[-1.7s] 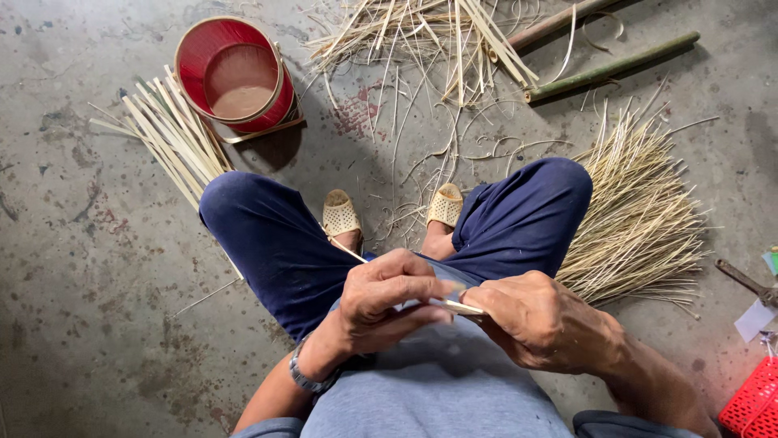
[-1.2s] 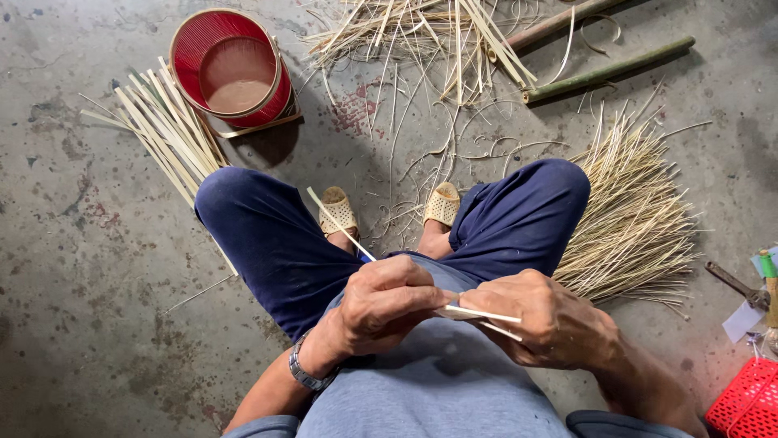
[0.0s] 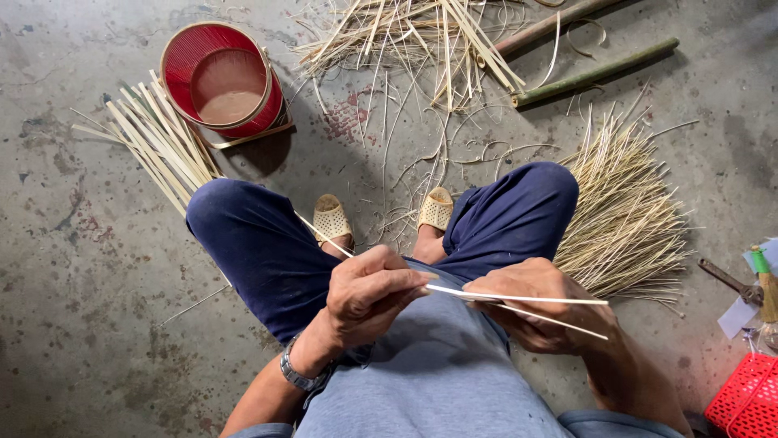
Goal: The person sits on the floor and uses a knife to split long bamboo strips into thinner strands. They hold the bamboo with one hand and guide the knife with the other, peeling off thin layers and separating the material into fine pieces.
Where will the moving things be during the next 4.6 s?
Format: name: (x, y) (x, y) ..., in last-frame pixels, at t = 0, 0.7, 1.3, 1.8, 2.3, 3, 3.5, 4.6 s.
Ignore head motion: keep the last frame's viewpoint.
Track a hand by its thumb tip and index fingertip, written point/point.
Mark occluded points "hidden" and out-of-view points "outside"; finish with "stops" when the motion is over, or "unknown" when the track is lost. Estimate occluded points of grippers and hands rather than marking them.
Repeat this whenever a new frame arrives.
thin pale bamboo strip: (435, 288) (461, 297) (480, 296) (492, 301) (490, 301) (502, 302) (516, 296) (528, 283)
left hand: (429, 292)/(427, 275) (437, 299)/(435, 282) (453, 298)/(452, 280) (430, 301)/(430, 281) (436, 308)/(437, 272) (426, 296)/(426, 273) (429, 291)/(425, 276) (443, 293)/(439, 276)
right hand: (484, 310)/(471, 295) (508, 313)/(484, 294) (486, 297)/(476, 291) (499, 306)/(483, 291) (497, 309)/(482, 300) (494, 320)/(472, 289) (488, 305)/(474, 296) (461, 300)/(452, 286)

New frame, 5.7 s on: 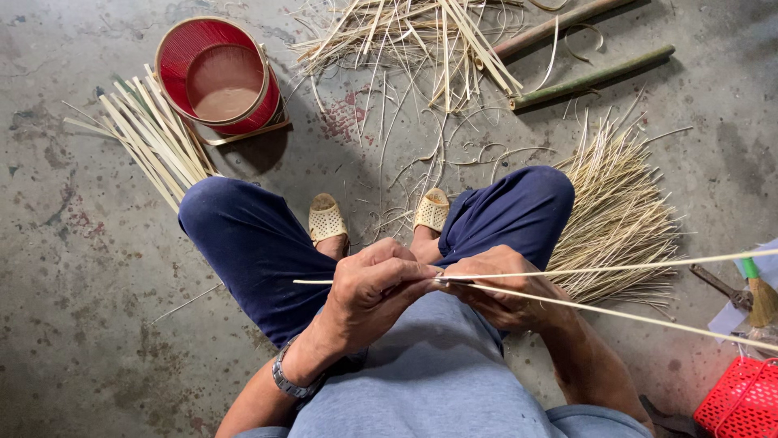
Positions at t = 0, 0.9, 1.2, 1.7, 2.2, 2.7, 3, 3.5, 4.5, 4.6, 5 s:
dark-bladed knife: (459, 281) (470, 278) (462, 278) (467, 279) (448, 282) (453, 276) (446, 277) (442, 273) (423, 266) (426, 261) (433, 259)
thin pale bamboo strip: (535, 275) (535, 278) (547, 284) (558, 287) (569, 287) (575, 281) (575, 289) (574, 264) (576, 259) (576, 255) (577, 264)
left hand: (436, 286)/(432, 271) (416, 293)/(412, 263) (416, 287)/(416, 271) (406, 288)/(405, 267) (426, 291)/(425, 273) (413, 284)/(412, 269) (424, 284)/(423, 269) (410, 287)/(405, 278) (414, 277)/(410, 267) (413, 276)/(409, 263) (404, 269)/(396, 265)
right hand: (451, 295)/(444, 282) (463, 286)/(458, 278) (453, 291)/(448, 280) (457, 285)/(453, 280) (444, 296)/(439, 284) (448, 291)/(441, 280) (442, 296)/(435, 281) (442, 288)/(440, 281) (431, 284)/(419, 277) (431, 281)/(419, 270) (432, 278)/(418, 264)

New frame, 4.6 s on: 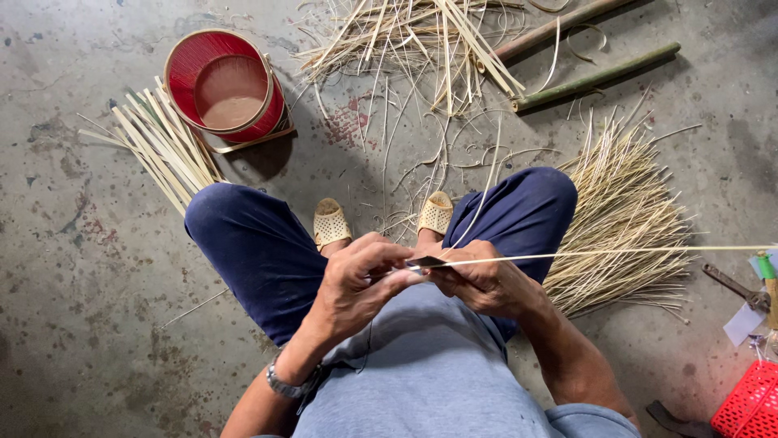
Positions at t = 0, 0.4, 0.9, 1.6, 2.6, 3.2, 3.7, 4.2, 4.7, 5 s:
dark-bladed knife: (428, 262) (434, 259) (436, 256) (430, 244) (415, 258) (455, 243) (449, 236) (465, 219) (455, 212) (450, 217)
thin pale bamboo strip: (577, 253) (578, 262) (579, 238) (577, 180) (486, 137) (345, 96) (363, 127) (406, 113) (485, 113) (502, 117)
left hand: (415, 276)/(410, 263) (406, 269)/(397, 265) (409, 271)/(399, 271) (409, 238)/(419, 214) (435, 221)/(441, 217) (374, 175)/(380, 167) (399, 201)/(404, 181) (408, 206)/(408, 176) (406, 209)/(408, 192) (379, 196)/(381, 194)
right hand: (433, 281)/(421, 270) (434, 278)/(420, 264) (429, 276)/(415, 271) (431, 262)/(423, 259) (423, 275)/(439, 285) (428, 236)/(413, 232) (410, 228)/(405, 223) (430, 189)/(416, 183) (421, 180)/(410, 168) (414, 181)/(406, 181)

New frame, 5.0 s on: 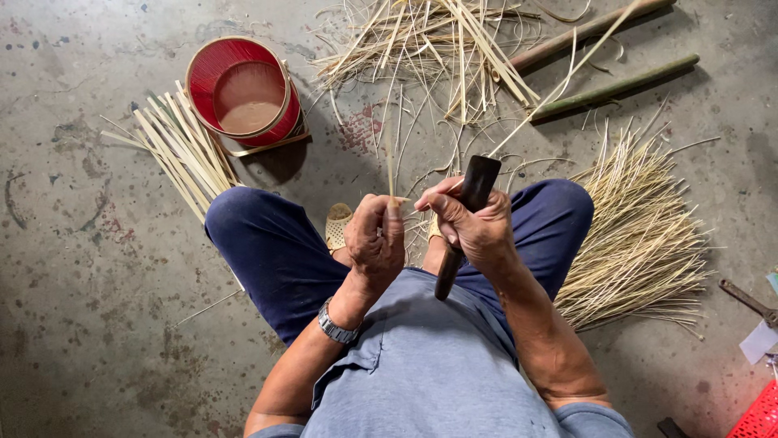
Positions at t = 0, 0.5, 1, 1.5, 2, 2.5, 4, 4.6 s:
dark-bladed knife: (464, 225) (469, 229) (476, 231) (484, 227) (507, 216) (491, 220) (565, 283) (566, 289)
thin pale bamboo strip: (517, 128) (531, 159) (539, 160) (553, 157) (572, 136) (455, 135) (610, 228) (619, 234)
left hand: (394, 204)/(397, 202) (369, 211)/(374, 203) (375, 208)/(369, 192) (383, 209)/(377, 190) (376, 208)/(388, 191) (443, 233)/(452, 237) (299, 212)/(303, 214) (287, 211)/(288, 216)
right hand: (429, 189)/(422, 189) (438, 192)/(428, 191) (450, 193)/(443, 191) (463, 193)/(457, 189) (481, 187)/(478, 187) (464, 190)/(453, 186) (564, 246)/(567, 257) (576, 250)/(575, 262)

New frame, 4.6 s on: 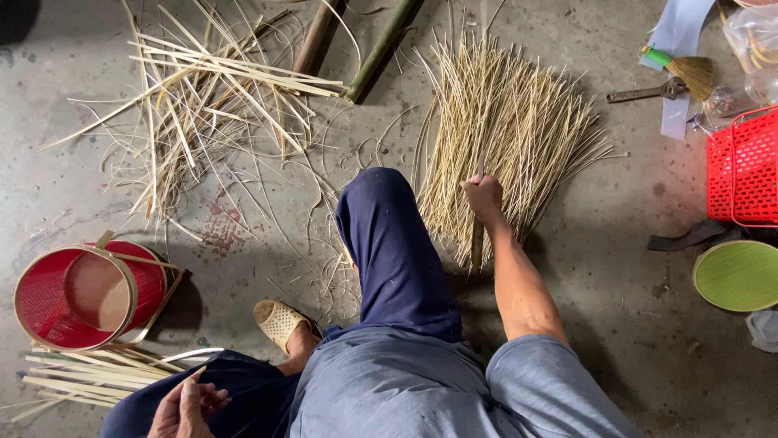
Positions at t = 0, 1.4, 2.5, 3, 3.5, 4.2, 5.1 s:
dark-bladed knife: (479, 219) (491, 219) hidden hidden hidden (394, 322) (371, 407)
wide yellow-green bamboo strip: hidden hidden (200, 368) (181, 360) outside outside (294, 417)
left hand: (187, 377)/(197, 374) (208, 380)/(212, 375) (216, 337)/(212, 338) (216, 352)/(201, 338) outside outside outside/(324, 427)
right hand: (462, 179)/(467, 192) (449, 200)/(466, 209) unknown

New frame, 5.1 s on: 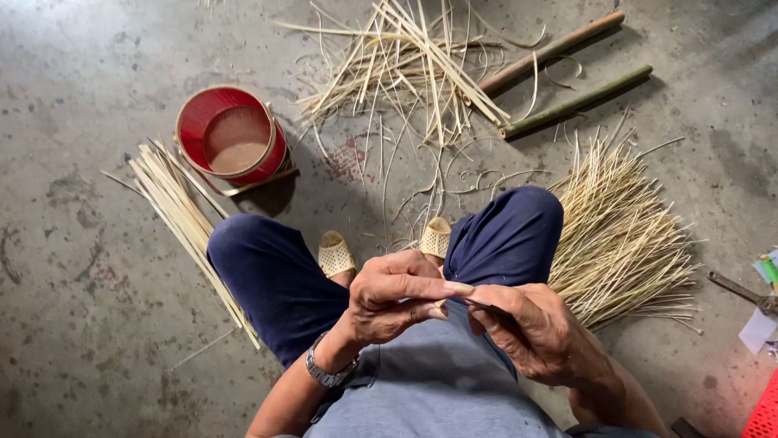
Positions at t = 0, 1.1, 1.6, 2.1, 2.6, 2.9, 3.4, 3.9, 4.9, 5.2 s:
dark-bladed knife: (474, 307) (464, 320) (456, 327) (476, 302) (463, 300) (491, 283) (464, 280) (476, 273) (489, 274) (457, 281)
wide yellow-green bamboo strip: (419, 277) (373, 255) (368, 259) (432, 293) (452, 294) (450, 284) (481, 281) (514, 271) (544, 272) (546, 274)
left hand: (445, 321)/(453, 289) (440, 328)/(447, 294) (439, 332)/(447, 300) (427, 315)/(432, 268) (440, 310)/(444, 276) (415, 293)/(421, 266) (427, 294)/(431, 270) (413, 291)/(407, 249) (404, 287)/(401, 255) (416, 289)/(415, 265)
right hand: (480, 318)/(476, 297) (466, 331)/(455, 311) (464, 333)/(456, 316) (476, 318)/(468, 291) (455, 314)/(455, 301) (484, 293)/(474, 284) (467, 297)/(462, 288) (472, 285)/(468, 278) (480, 286)/(485, 287) (455, 291)/(459, 289)

